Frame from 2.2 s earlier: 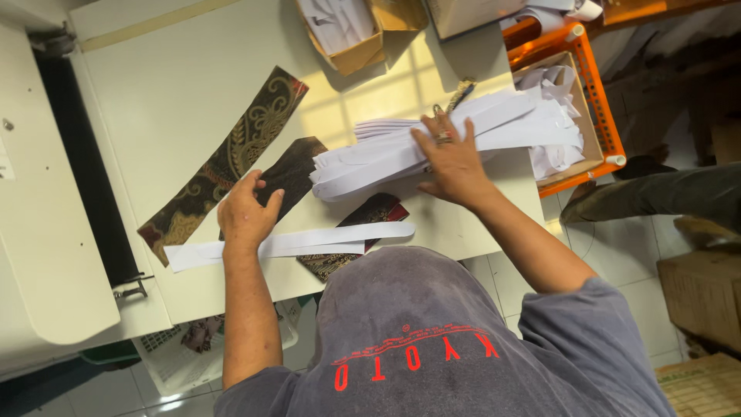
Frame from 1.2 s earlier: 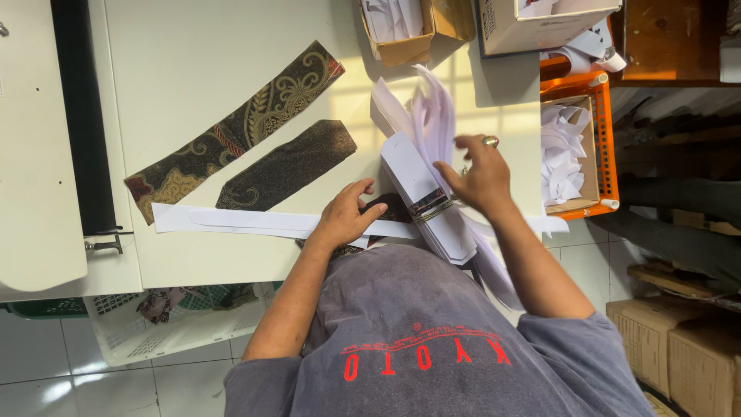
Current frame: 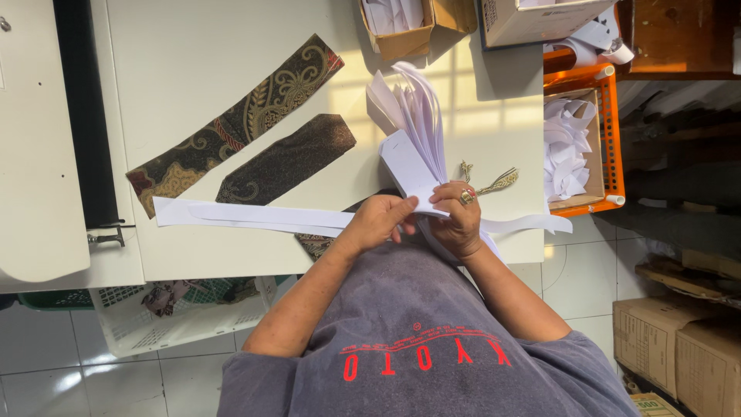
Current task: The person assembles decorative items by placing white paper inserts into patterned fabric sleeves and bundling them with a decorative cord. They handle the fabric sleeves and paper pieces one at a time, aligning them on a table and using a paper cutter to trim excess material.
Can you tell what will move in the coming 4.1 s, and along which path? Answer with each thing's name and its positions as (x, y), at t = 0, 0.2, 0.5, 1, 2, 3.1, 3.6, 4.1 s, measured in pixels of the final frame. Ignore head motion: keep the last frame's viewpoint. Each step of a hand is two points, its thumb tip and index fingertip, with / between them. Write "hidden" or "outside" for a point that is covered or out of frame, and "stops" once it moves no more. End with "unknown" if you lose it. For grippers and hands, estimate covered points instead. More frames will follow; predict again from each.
tied bundle of white strips: (434, 199) (439, 208) (442, 214) (445, 213) (443, 202) stops
left hand: (413, 201)/(409, 222) (426, 222)/(427, 222) (424, 219)/(431, 229) (428, 219)/(433, 223) (429, 207)/(437, 211) (433, 208)/(435, 215) (435, 210)/(436, 218) (432, 212)/(431, 221)
right hand: (424, 206)/(436, 206) (440, 216)/(440, 211) (443, 221)/(436, 215) (455, 223)/(445, 217) (454, 212)/(444, 203) stops

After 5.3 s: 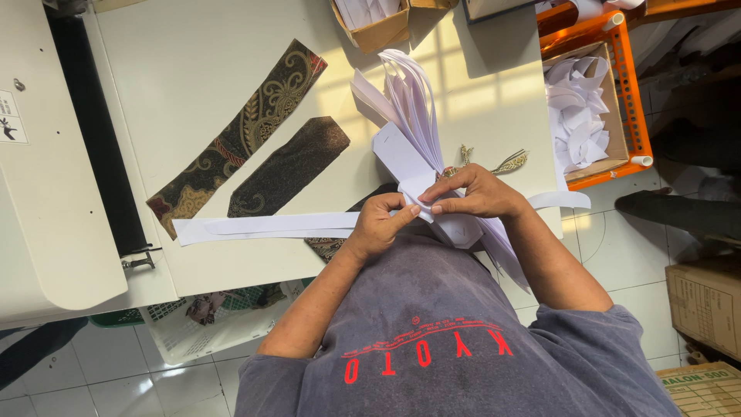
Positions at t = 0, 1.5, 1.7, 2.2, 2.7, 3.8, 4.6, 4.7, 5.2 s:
white cuff-shaped insert: hidden hidden (445, 153) (425, 140) hidden hidden hidden hidden hidden
left hand: (416, 209)/(419, 218) (417, 204)/(416, 213) (417, 206)/(412, 216) (408, 165)/(411, 180) (430, 206)/(424, 201) (422, 217)/(420, 225) (435, 219)/(426, 229) stops
right hand: (435, 214)/(425, 201) (449, 170)/(436, 167) (467, 124)/(465, 121) (443, 144)/(445, 122) (435, 238)/(450, 211) (426, 228)/(431, 213) (437, 232)/(442, 209) stops

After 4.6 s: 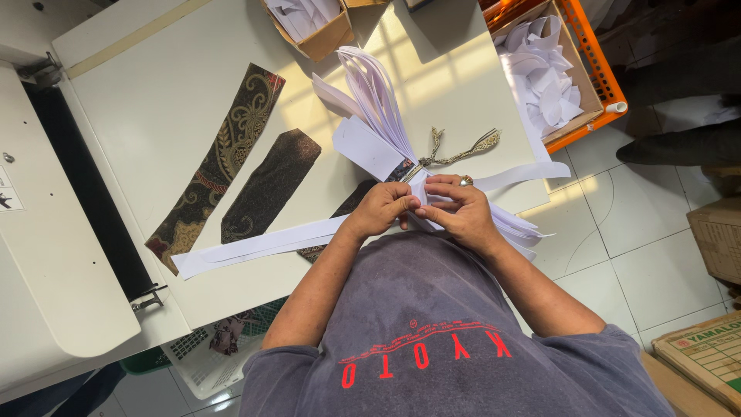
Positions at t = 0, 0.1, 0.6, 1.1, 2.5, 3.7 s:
tied bundle of white strips: (408, 173) (408, 173) (405, 170) (404, 168) (409, 164) (625, 271)
white cuff-shaped insert: hidden hidden hidden hidden (494, 65) (461, 29)
left hand: (418, 199)/(412, 212) (417, 198)/(413, 211) (417, 196)/(413, 211) (421, 194)/(413, 205) (426, 216)/(417, 146) (343, 272)/(320, 249)
right hand: (421, 212)/(423, 188) (422, 212)/(422, 188) (425, 207)/(423, 185) (430, 201)/(434, 198) (534, 80)/(533, 65) (592, 299)/(685, 239)

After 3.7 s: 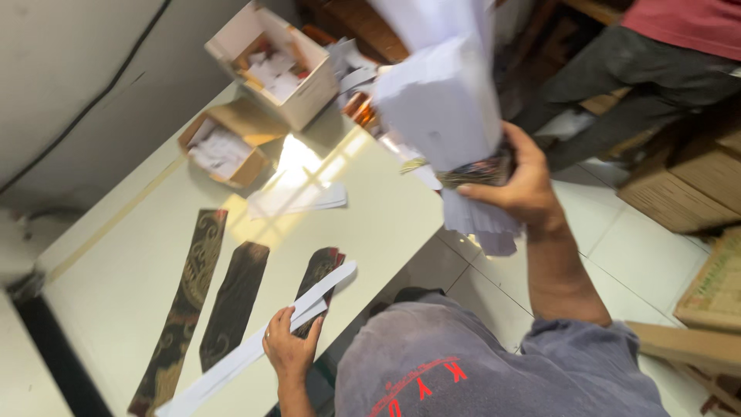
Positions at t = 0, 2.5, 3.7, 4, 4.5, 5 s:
long wide white strip: (241, 360) (241, 360) (296, 253) (294, 242) (299, 235) (291, 236)
narrow curved white strip: (276, 329) (276, 329) (308, 225) (304, 207) (338, 115) (238, 127)
left hand: (320, 322)/(292, 309) (450, 271)/(427, 272) (312, 245)/(312, 247) (313, 248)/(301, 243) (335, 220)/(315, 205) (330, 215)/(319, 204)
right hand: (463, 191)/(485, 125) outside (331, 205)/(318, 203) (343, 188)/(332, 188) (386, 138)/(368, 120) (348, 162)/(338, 166)

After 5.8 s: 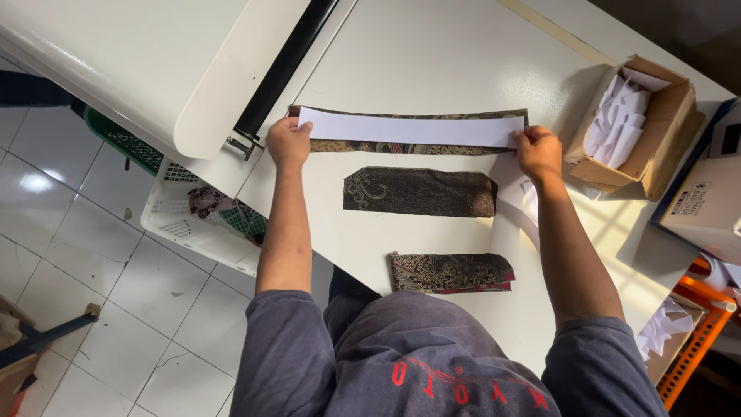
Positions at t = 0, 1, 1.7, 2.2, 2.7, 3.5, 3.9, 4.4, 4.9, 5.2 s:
long wide white strip: (410, 131) (394, 134) (392, 125) stops
small white angled piece: hidden hidden hidden hidden (628, 118) (470, 124) (470, 121) (478, 122) stops
left hand: (313, 116)/(305, 116) (297, 125)/(288, 126) (287, 134)/(277, 134) (307, 155)/(298, 149) (345, 152)/(336, 145) (438, 129)/(431, 124) (467, 121)/(448, 109) (397, 128)/(384, 118) (364, 162)/(352, 152) (362, 174)/(351, 162)
right hand: (509, 119)/(511, 123) (501, 125)/(510, 134) (552, 114)/(558, 121) (619, 129)/(617, 122) (623, 105)/(625, 104) (494, 119)/(496, 118) (491, 117)/(499, 118) (722, 136)/(716, 140) (698, 191)/(716, 186) (725, 200)/(734, 191)

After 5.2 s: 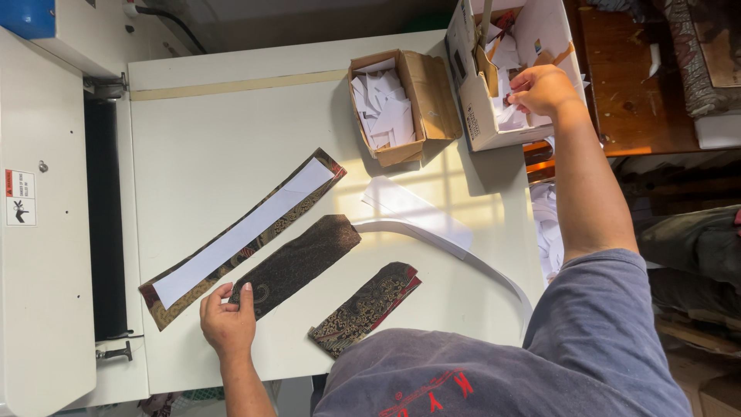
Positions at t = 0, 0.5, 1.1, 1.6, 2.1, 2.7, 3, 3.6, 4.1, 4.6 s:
long patterned fabric strip: (244, 240) (244, 240) (244, 240) (244, 240) (244, 240) (225, 235) (227, 221) (106, 212) (88, 222) (97, 261)
long wide white strip: (243, 234) (243, 234) (243, 234) (243, 234) (243, 234) (223, 231) (224, 218) (99, 211) (79, 225) (88, 266)
small white angled piece: (308, 178) (308, 178) (308, 178) (308, 178) (308, 178) (297, 173) (291, 154) (108, 130) hidden hidden
small white angled piece: (509, 111) (530, 72) (294, 281) (191, 297) (145, 289) (154, 282) (159, 280) (102, 293) (86, 291) (95, 314)
left hand: (248, 288)/(232, 287) (277, 284)/(265, 279) (306, 287)/(304, 287) (201, 318)/(195, 319) (195, 298)/(139, 305) (207, 310)/(153, 321) (225, 325)/(178, 338) (212, 323)/(168, 335) (214, 319)/(170, 333) (226, 334)/(208, 336)
right hand: (510, 96)/(511, 85) (561, 63)/(568, 52) (309, 270)/(304, 257) (205, 285)/(206, 279) (149, 280)/(155, 273) (213, 266)/(206, 246) (246, 248)/(242, 218) (128, 226)/(115, 202) (97, 223)/(87, 197) (320, 217)/(324, 213)

